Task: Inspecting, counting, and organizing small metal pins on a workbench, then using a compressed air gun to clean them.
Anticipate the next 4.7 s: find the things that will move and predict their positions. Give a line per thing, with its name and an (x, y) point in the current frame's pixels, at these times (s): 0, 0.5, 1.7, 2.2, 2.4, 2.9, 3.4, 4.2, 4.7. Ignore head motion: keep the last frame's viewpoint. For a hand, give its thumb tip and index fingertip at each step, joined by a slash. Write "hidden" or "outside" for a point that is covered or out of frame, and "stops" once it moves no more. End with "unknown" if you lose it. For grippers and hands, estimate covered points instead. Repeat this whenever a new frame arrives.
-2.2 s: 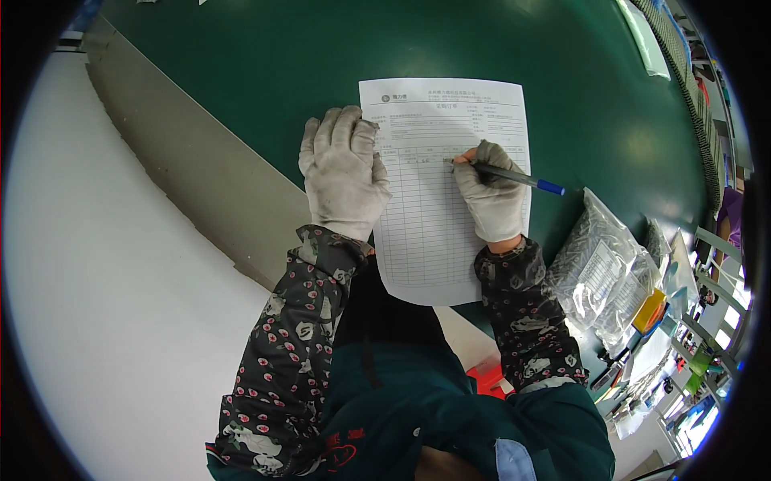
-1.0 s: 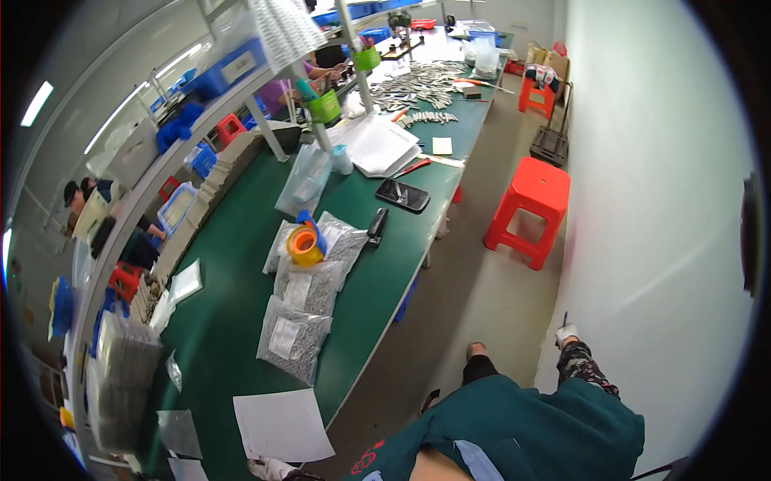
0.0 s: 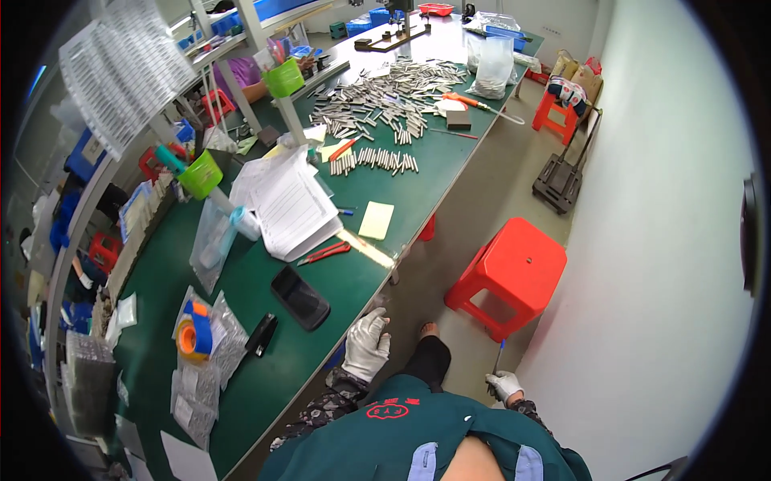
blue-capped ballpoint pen: (498, 362) (488, 229) (369, 205) (360, 203) (348, 204) (326, 199) (326, 207) stops
left hand: (385, 336)/(385, 318) (410, 261)/(412, 248) (404, 226)/(393, 214) (375, 209)/(362, 209) (361, 213)/(353, 213) (352, 204)/(336, 202) (390, 192)/(374, 190) (396, 179)/(374, 175) (397, 177)/(377, 172)
right hand: (486, 376)/(487, 384) (479, 247)/(483, 259) (460, 184)/(459, 185) (439, 175)/(439, 181) (439, 175)/(439, 182) (447, 178)/(449, 183) (438, 179)/(435, 185) stops

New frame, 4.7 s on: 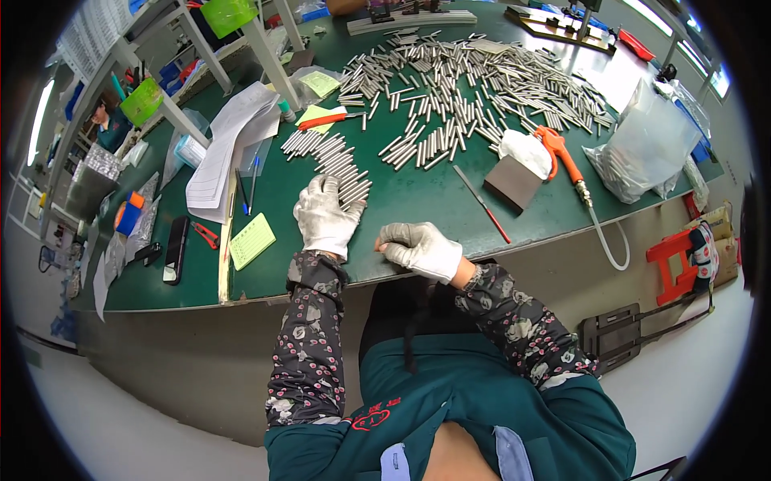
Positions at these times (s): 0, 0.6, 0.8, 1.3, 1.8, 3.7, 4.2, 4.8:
orange compressed air gun: (557, 148) (557, 148) (557, 148) (554, 146) (561, 138) (613, 129) stops
left hand: (359, 204)/(335, 180) (346, 203)/(325, 183) (342, 206)/(322, 187) (334, 206)/(319, 186) (326, 212)/(315, 190) (341, 205)/(318, 189) (356, 195)/(338, 178) (356, 208)/(340, 191)
right hand: (383, 250)/(376, 247) (507, 200)/(523, 161) (500, 203)/(510, 164) (538, 191)/(548, 166) (577, 179)/(581, 166) (654, 193)/(648, 183) (648, 155)/(651, 143) (534, 11)/(515, 20)

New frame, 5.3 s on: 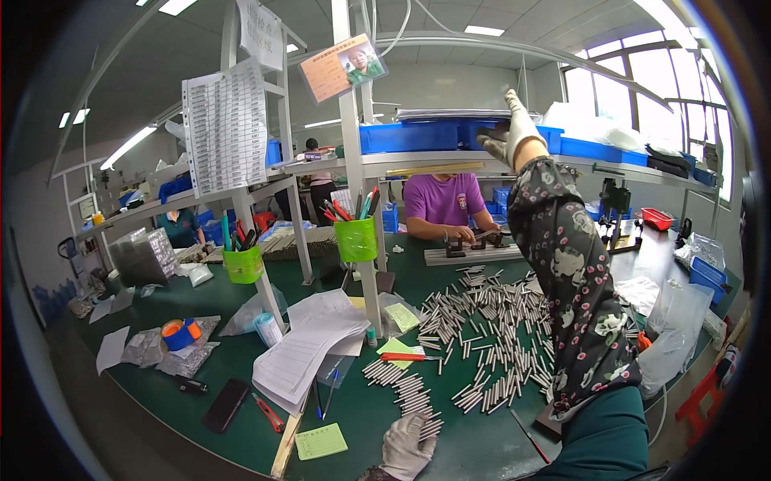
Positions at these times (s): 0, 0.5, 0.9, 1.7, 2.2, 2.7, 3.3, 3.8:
blue clipboard with papers: (452, 115) (488, 156) (514, 405) (471, 457) (472, 457) (481, 450) (470, 449) (467, 449)
left hand: (433, 440)/(423, 418) (428, 436)/(422, 421) (386, 439)/(377, 420) outside/(412, 476) outside/(413, 475) (403, 475)/(418, 439) (421, 438)/(420, 426) (416, 431)/(415, 427)
right hand: (505, 92)/(497, 119) (561, 168)/(555, 169) (613, 427)/(601, 414) outside outside/(542, 478) (573, 432)/(577, 431) (563, 473)/(572, 443) outside/(546, 476)

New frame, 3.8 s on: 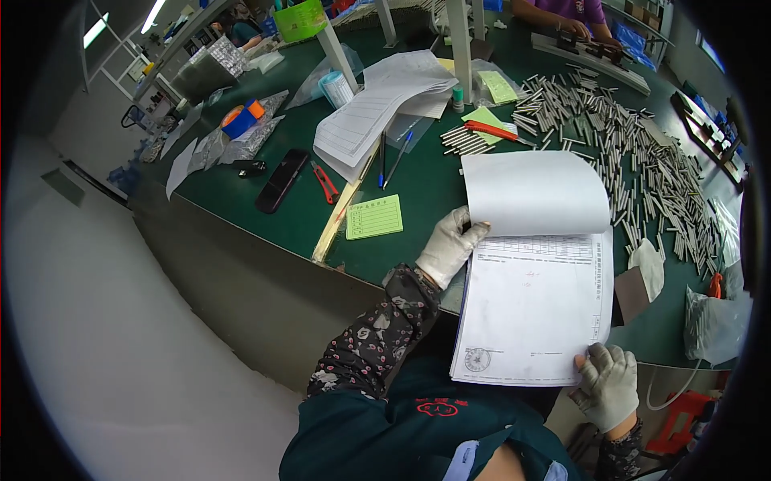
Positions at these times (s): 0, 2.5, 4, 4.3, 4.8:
left hand: (487, 226)/(488, 221) (485, 222)/(490, 215) (479, 217)/(479, 209) (480, 218)/(478, 207) (487, 221)/(484, 212)
right hand: (576, 393)/(584, 361) (574, 386)/(579, 359) (591, 372)/(593, 366) (642, 303)/(648, 303) (630, 323)/(665, 267)

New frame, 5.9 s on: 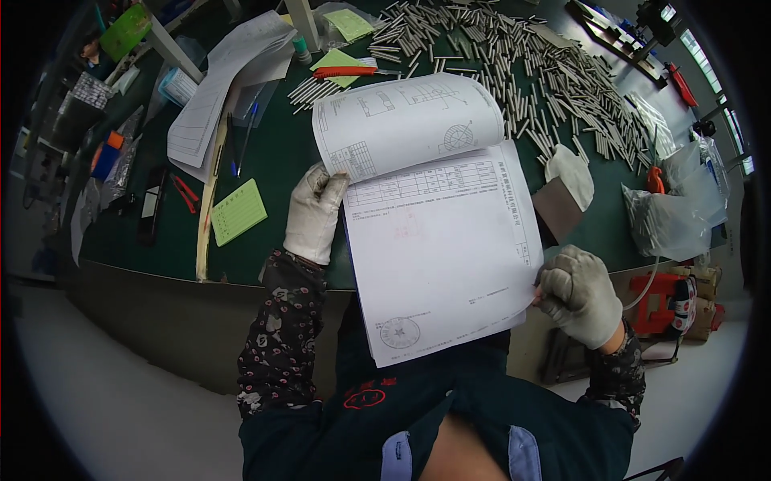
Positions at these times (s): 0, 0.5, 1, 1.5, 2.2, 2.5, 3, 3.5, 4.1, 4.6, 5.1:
left hand: (344, 174)/(345, 165) (363, 188)/(353, 171) (345, 170)/(345, 170) (343, 169)/(342, 164) (343, 170)/(344, 163) (367, 184)/(357, 169) (344, 171)/(345, 168) (346, 172)/(346, 165) (357, 181)/(351, 165) (353, 167)/(348, 162) (340, 180)/(341, 173)
right hand: (538, 300)/(544, 294) (584, 187)/(585, 179) (515, 325)/(505, 288) (528, 313)/(529, 305) (563, 264)/(563, 261) (601, 183)/(605, 149) (513, 319)/(504, 295) (527, 324)/(528, 315) (586, 142)/(584, 137) (508, 330)/(499, 289) (517, 322)/(521, 310)

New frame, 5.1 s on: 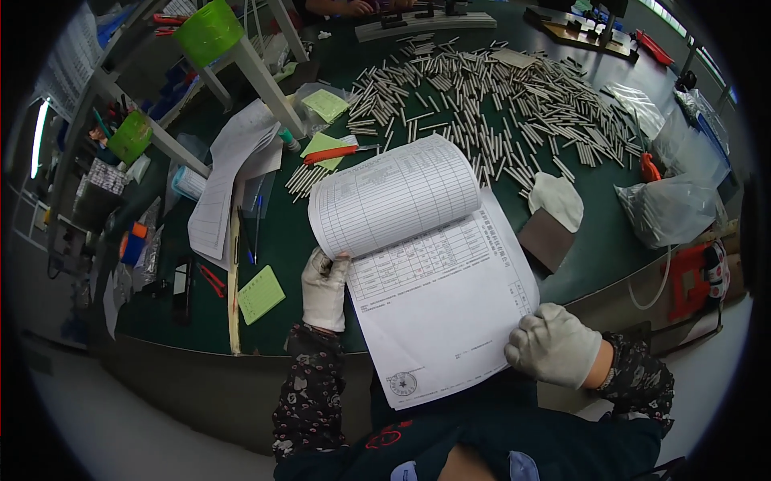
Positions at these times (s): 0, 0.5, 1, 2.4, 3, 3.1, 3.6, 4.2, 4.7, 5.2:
left hand: (345, 256)/(345, 249) (342, 258)/(342, 250) (360, 252)/(353, 241) (362, 252)/(359, 243) (348, 249)/(347, 243) (347, 248)/(349, 243) (347, 249)/(348, 244) (339, 254)/(345, 240) (326, 243)/(340, 242) (353, 254)/(350, 244)
right hand: (524, 353)/(527, 342) (533, 294)/(542, 283) (563, 191)/(568, 153) (561, 184)/(561, 165) (531, 362)/(519, 348) (530, 359)/(525, 348) (534, 336)/(538, 328) (559, 206)/(564, 201) (534, 291)/(542, 273) (515, 200)/(522, 170)

